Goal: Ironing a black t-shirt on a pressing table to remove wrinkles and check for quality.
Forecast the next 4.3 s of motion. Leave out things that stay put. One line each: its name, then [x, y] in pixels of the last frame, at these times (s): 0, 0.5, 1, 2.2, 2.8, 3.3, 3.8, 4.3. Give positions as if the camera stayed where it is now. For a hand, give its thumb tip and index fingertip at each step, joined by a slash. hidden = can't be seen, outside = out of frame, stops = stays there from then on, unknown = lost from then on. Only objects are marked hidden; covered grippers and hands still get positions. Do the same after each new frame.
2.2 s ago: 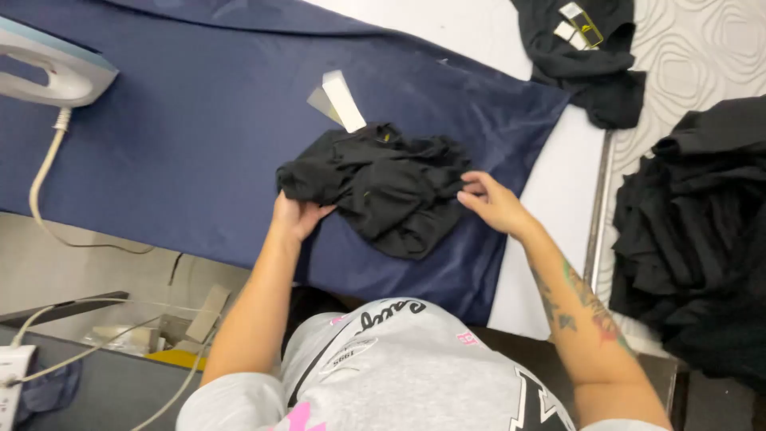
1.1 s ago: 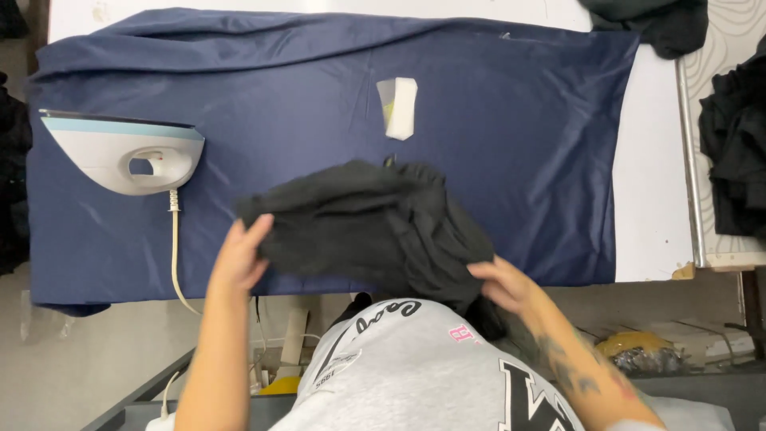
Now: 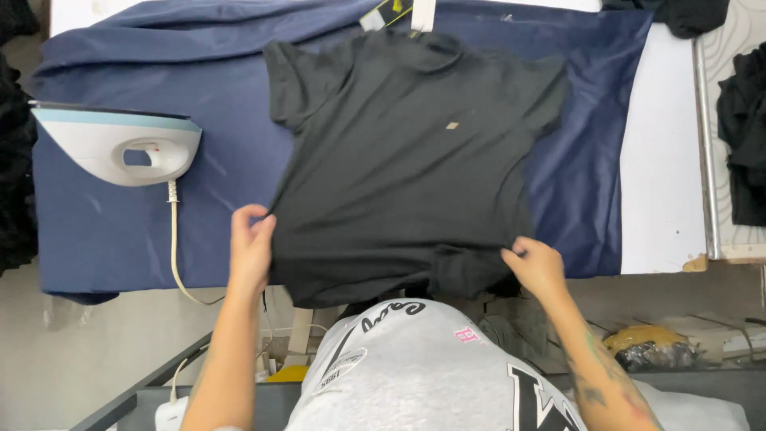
black t-shirt with hang tags: [407, 174] [393, 206] [391, 211] [400, 200] [400, 201] [401, 202] [393, 204] [391, 200]
left hand: [269, 219]/[262, 213] [270, 256]/[264, 244] [348, 135]/[343, 117] [411, 119]/[408, 120] [406, 103]/[404, 104] [422, 134]/[425, 127] [421, 131]/[428, 127] [425, 131]/[427, 133]
right hand: [499, 255]/[511, 256] [482, 281]/[488, 272] [444, 129]/[447, 129] [441, 133]/[439, 129] [445, 133]/[442, 127] [433, 141]/[434, 125] [429, 142]/[433, 132] [429, 142]/[434, 138]

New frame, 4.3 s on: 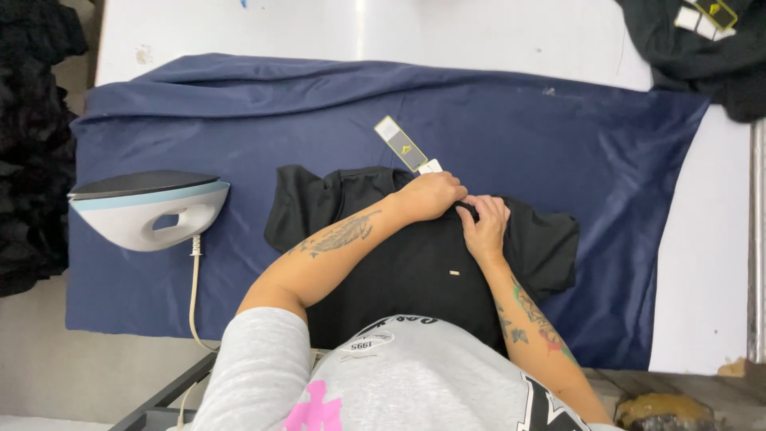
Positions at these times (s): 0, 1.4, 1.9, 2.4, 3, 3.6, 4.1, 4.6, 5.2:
blue thread snips: hidden hidden hidden hidden hidden hidden hidden outside [404, 87]
left hand: [455, 198]/[457, 200] [441, 172]/[448, 165] outside [370, 15]/outside [360, 17]/[346, 7] [345, 9]/[333, 4] outside outside [440, 103]/[448, 88]

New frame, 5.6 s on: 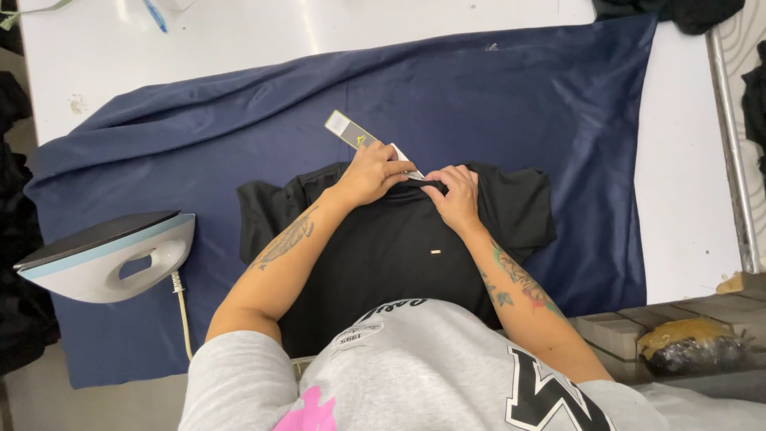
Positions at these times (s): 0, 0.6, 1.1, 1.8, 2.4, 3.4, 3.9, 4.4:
black t-shirt with hang tags: [395, 249] [397, 247] [398, 248] [397, 249] [397, 249] [397, 246] [388, 246] [366, 262]
blue thread snips: [406, 171] [413, 177] [414, 178] [409, 178] [408, 176] [318, 156] [234, 113] [223, 122]
left hand: [407, 178]/[413, 168] [412, 183]/[418, 174] [412, 183]/[418, 174] [404, 182]/[412, 173] [413, 183]/[420, 171] [323, 168]/[322, 161] [255, 124]/[228, 110] [255, 233]/[250, 216]
right hand: [423, 187]/[427, 181] [424, 189]/[428, 181] [424, 188]/[428, 180] [425, 186]/[430, 182] [425, 185]/[431, 181] [469, 167]/[476, 161] [418, 196]/[425, 193] [350, 258]/[341, 216]

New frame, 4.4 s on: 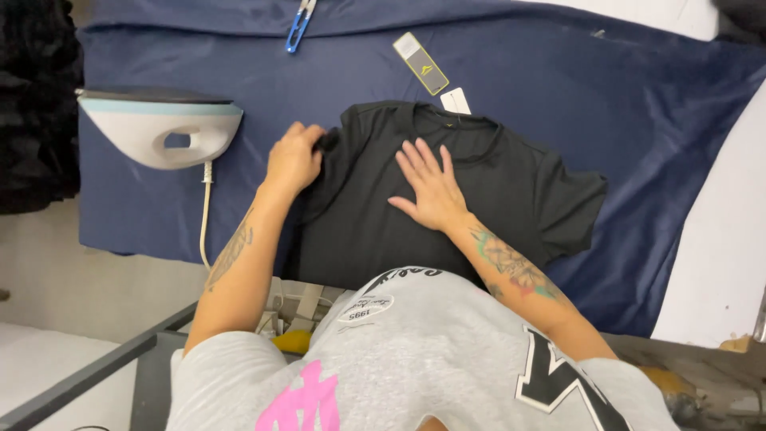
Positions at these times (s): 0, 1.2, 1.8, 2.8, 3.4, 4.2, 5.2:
black t-shirt with hang tags: [407, 210] [435, 220] [451, 223] [484, 248] [483, 236] [483, 236] [435, 213]
white and light blue iron: [162, 129] [360, 221] [497, 169] [598, 217] [589, 206] [608, 213] [489, 267]
left hand: [305, 145]/[307, 127] [368, 222]/[347, 199] [516, 176]/[522, 153] [610, 222]/[631, 217] [598, 221]/[602, 225] [632, 215]/[633, 222] [527, 291]/[509, 263]
right hand: [391, 201]/[398, 156] [598, 232]/[602, 232] [614, 238]/[610, 239] [572, 290]/[577, 290] [613, 348]/[606, 346] [609, 345]/[603, 343] [604, 187]/[626, 202]

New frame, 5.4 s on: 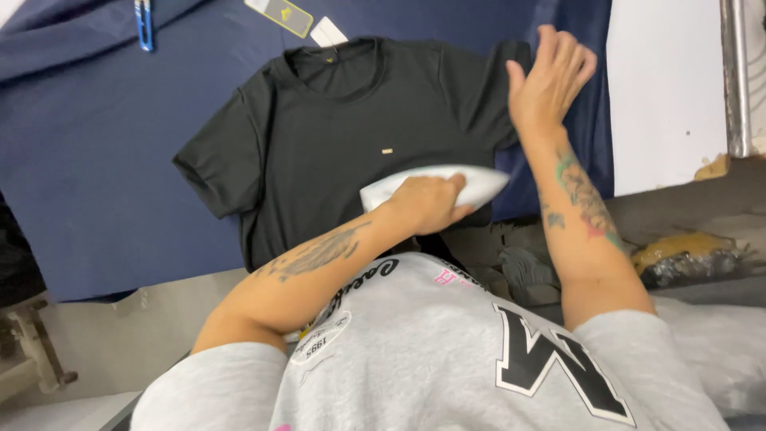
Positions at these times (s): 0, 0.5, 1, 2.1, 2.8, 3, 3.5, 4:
white and light blue iron: [433, 195] [310, 131] [370, 92] [292, 128] [298, 164] [329, 111] [358, 116] [268, 134]
left hand: [466, 211]/[452, 191] [332, 132]/[314, 112] [395, 80]/[376, 65] [289, 95]/[272, 115] [315, 147]/[289, 149] [354, 100]/[327, 100] [373, 97]/[352, 85] [254, 97]/[245, 113]
right hand: [501, 70]/[530, 41] [420, 115]/[438, 74] [450, 96]/[470, 67] [373, 67]/[385, 20] [372, 35]/[389, 37] [405, 6]/[404, 4] [461, 15]/[463, 9] [354, 110]/[356, 63]

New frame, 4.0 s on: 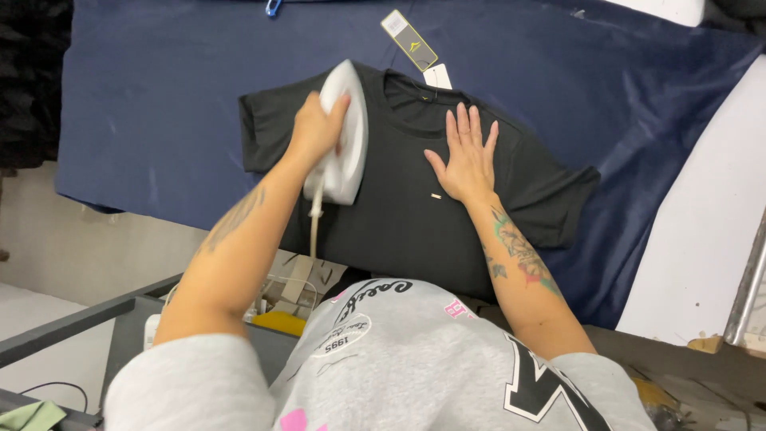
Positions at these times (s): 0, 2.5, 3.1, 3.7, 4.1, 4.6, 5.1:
black t-shirt with hang tags: [401, 192] [307, 143] [394, 191] stops
white and light blue iron: [339, 134] hidden [338, 146] [316, 166] [266, 138] [228, 147] [210, 145]
left hand: [346, 99]/[327, 106] [234, 105]/[230, 94] [363, 140]/[365, 124] [321, 152]/[318, 116] [260, 132]/[249, 108] [213, 144]/[205, 127] [193, 138]/[180, 127]

